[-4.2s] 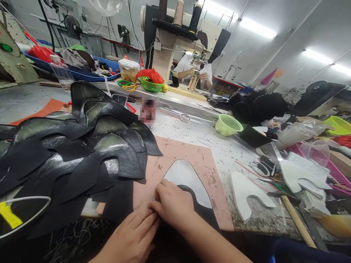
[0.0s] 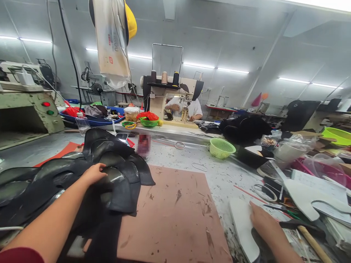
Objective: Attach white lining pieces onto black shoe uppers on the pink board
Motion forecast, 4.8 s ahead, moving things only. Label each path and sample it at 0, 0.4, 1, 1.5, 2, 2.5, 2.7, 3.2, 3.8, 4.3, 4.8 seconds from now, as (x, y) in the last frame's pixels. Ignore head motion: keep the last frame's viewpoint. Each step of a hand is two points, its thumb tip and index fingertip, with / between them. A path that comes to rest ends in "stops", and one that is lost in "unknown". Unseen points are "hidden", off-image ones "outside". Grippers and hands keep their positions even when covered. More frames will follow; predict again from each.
black shoe upper: (116, 181) (127, 160) (192, 211) (183, 206) stops
white lining piece: (242, 218) (242, 218) (243, 218) (248, 225) (267, 229) outside (196, 237) (178, 203) (178, 201) (178, 200) (176, 203)
left hand: (107, 170)/(107, 170) (122, 154)/(122, 150) (200, 198)/(208, 191) (247, 215)/(237, 195) (277, 256)/(274, 256) outside (191, 236)/(189, 226) (168, 201)/(172, 196) (167, 201)/(170, 196) (168, 202)/(170, 196) (154, 227)/(153, 232)
right hand: (255, 213)/(247, 204) (255, 211)/(249, 210) (255, 210)/(243, 202) (256, 212)/(249, 209) (251, 209)/(243, 208) (242, 215)/(235, 206) (211, 234)/(202, 208) (186, 204)/(180, 196) stops

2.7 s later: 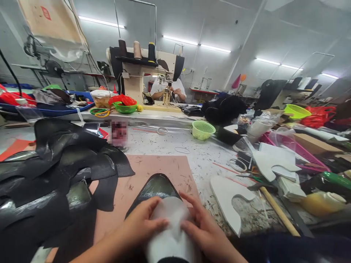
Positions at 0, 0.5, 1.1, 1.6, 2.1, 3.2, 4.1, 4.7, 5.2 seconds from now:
black shoe upper: (156, 190) (156, 190) (156, 190) (156, 190) (156, 190) (156, 190) (170, 219) (129, 239) (151, 229)
white lining piece: (171, 226) (158, 193) (159, 191) (159, 190) (157, 193) (167, 188) (158, 178) (147, 201) (158, 195)
left hand: (168, 224)/(168, 213) (147, 192)/(152, 186) (146, 192)/(151, 185) (147, 193)/(151, 186) (132, 221)/(132, 225) (168, 199)/(178, 192) (166, 192)/(169, 182) outside/(130, 253) outside/(133, 256)
right hand: (187, 218)/(181, 192) (165, 191)/(160, 184) (166, 189)/(161, 182) (166, 189)/(161, 183) (167, 189)/(162, 183) (185, 213)/(182, 214) (167, 184)/(161, 170) (139, 213)/(148, 187) (129, 231)/(128, 234)

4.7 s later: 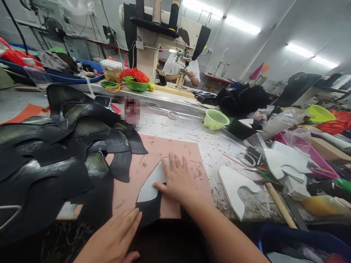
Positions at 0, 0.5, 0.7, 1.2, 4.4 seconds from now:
black shoe upper: (152, 207) (181, 199) (181, 200) (182, 204) hidden
white lining piece: (157, 178) (168, 174) (169, 173) (167, 173) hidden
left hand: (133, 244)/(143, 217) (135, 245)/(144, 220) (138, 245)/(144, 220) (138, 244)/(142, 218) (0, 154)/outside
right hand: (151, 187)/(159, 165) (142, 200)/(142, 202) (145, 196)/(144, 199) (142, 200)/(140, 204) unknown

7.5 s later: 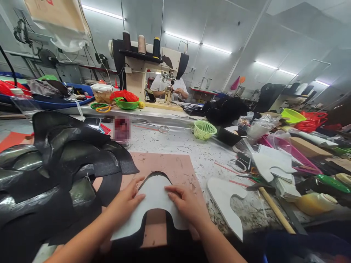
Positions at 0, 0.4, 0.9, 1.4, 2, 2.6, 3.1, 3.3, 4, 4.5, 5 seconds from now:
black shoe upper: (156, 210) (156, 210) (156, 210) (156, 210) (156, 210) (157, 205) (141, 228) (139, 232) (168, 219) (166, 219) (158, 207)
white lining piece: (155, 194) (156, 189) (157, 189) (170, 195) (171, 193) (156, 193) (145, 198) (144, 200) (157, 191) (157, 193) (157, 189)
left hand: (147, 194)/(147, 182) (145, 191)/(150, 186) (145, 189)/(150, 185) (165, 188)/(170, 184) (167, 210)/(175, 194) (155, 190)/(161, 185) outside/(129, 244) outside/(128, 249) outside/(129, 251) outside/(125, 250) outside/(126, 254)
right hand: (169, 194)/(163, 189) (168, 190)/(161, 184) (168, 189)/(162, 184) (181, 208)/(179, 207) (190, 221)/(181, 216) (163, 175)/(157, 171) (142, 206)/(150, 177) (133, 214)/(143, 183) (127, 223)/(126, 227) (124, 229)/(123, 234) unknown

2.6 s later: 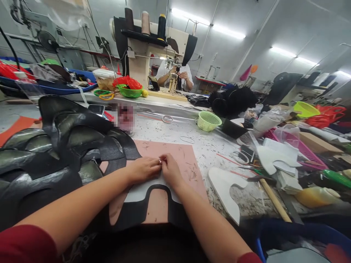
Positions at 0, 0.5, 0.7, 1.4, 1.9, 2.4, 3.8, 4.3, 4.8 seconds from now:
black shoe upper: (159, 188) (143, 206) (141, 209) (168, 200) (166, 200) (159, 190) (208, 218) (221, 227) (224, 232)
white lining piece: (157, 178) (146, 181) (145, 183) (158, 176) (157, 177) (157, 174) (207, 195) (222, 203) (222, 205)
left hand: (157, 175)/(162, 171) outside/(132, 219) outside/(131, 223) (114, 252)/(133, 224) (108, 245)/(129, 223) (126, 261)/(130, 227) (203, 200)/(202, 181) (212, 204)/(213, 188) (210, 209)/(210, 191)
right hand: (164, 161)/(158, 157) (144, 188)/(152, 163) (136, 194)/(145, 168) (130, 202)/(129, 205) (127, 206)/(127, 211) unknown

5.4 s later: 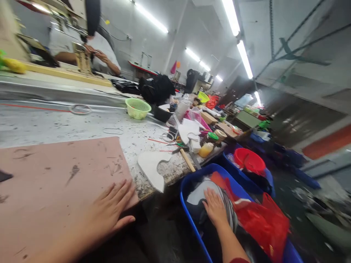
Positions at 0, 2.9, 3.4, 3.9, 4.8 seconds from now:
white lining piece: (150, 161) (150, 161) (150, 161) (150, 161) (145, 176)
right hand: (204, 202)/(201, 194) (153, 162)/(150, 162) unknown

